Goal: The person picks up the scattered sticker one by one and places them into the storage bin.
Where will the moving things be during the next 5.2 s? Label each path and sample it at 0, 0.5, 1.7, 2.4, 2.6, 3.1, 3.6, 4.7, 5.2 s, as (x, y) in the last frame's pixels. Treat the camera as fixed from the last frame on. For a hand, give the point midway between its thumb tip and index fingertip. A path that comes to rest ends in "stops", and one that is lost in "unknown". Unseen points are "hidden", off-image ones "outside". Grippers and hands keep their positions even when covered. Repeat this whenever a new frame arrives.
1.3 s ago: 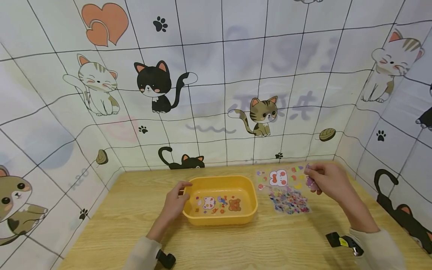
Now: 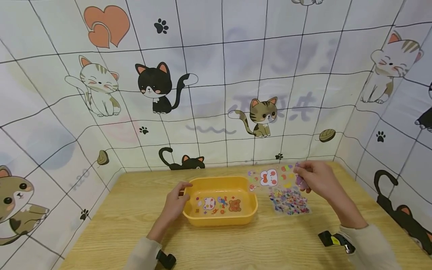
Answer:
clear sticker sheet with white bunny and purple figure: (275, 178) (273, 178) (262, 178) (255, 180) (252, 178) (246, 178) (241, 178) (228, 183) (221, 184)
right hand: (297, 170) (295, 170) (284, 170) (275, 171) (272, 169) (266, 169) (260, 167) (243, 172) (234, 171)

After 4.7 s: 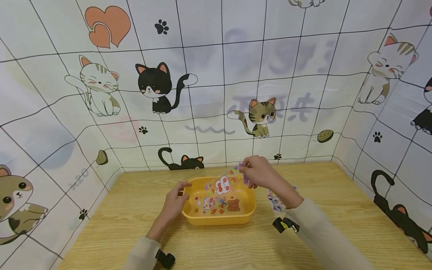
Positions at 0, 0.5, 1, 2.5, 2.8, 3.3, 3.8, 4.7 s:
clear sticker sheet with white bunny and purple figure: (227, 183) (221, 184) (216, 183) (214, 195) (215, 196) (215, 199) (216, 201) (217, 203)
right hand: (242, 171) (234, 170) (227, 171) (223, 177) (224, 179) (224, 182) (227, 184) (230, 184)

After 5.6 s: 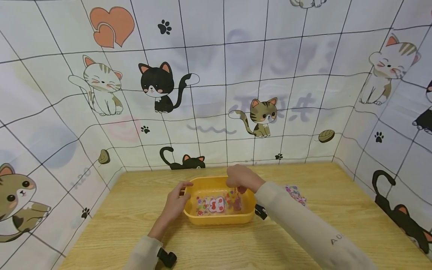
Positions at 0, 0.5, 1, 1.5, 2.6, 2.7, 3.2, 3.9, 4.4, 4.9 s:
right hand: (235, 184) (236, 185) (236, 187) (236, 187) (237, 191) (237, 191) (237, 193) (237, 181) (259, 170) (284, 179)

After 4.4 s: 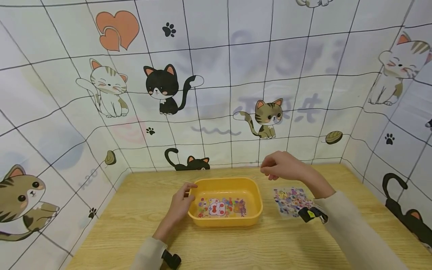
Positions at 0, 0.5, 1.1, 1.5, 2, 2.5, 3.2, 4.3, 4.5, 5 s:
right hand: (264, 172) (289, 181) (296, 186) (300, 187) (303, 192) (303, 194) (303, 196) (307, 193) stops

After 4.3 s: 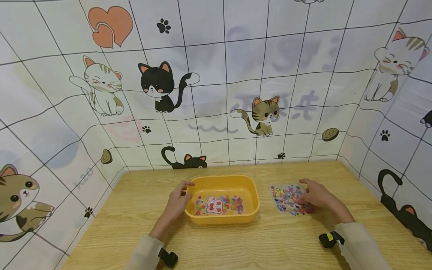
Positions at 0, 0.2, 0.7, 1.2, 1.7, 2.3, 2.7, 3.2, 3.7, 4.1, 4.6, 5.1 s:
clear sticker sheet with small colorful hearts: (291, 197) (291, 197) (291, 197) (291, 197) (292, 194) (293, 191) (293, 188) (293, 186) (294, 183) (293, 181) (292, 179) (290, 178)
right hand: (304, 190) (303, 190) (306, 191) (307, 191) (308, 189) (310, 182) (310, 180) (310, 178) (311, 175) (310, 173) (309, 169) (307, 168)

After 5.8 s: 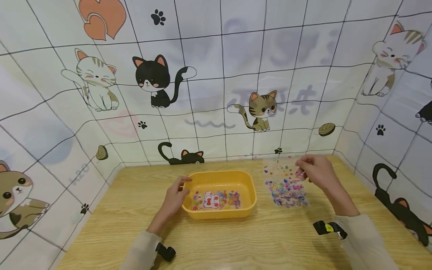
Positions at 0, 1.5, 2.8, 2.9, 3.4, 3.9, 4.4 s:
clear sticker sheet with small colorful hearts: (282, 173) (266, 170) (242, 173) (241, 174) (232, 178) (223, 180) (214, 181)
right hand: (300, 162) (279, 156) (253, 159) (252, 160) (243, 164) (233, 166) (226, 170)

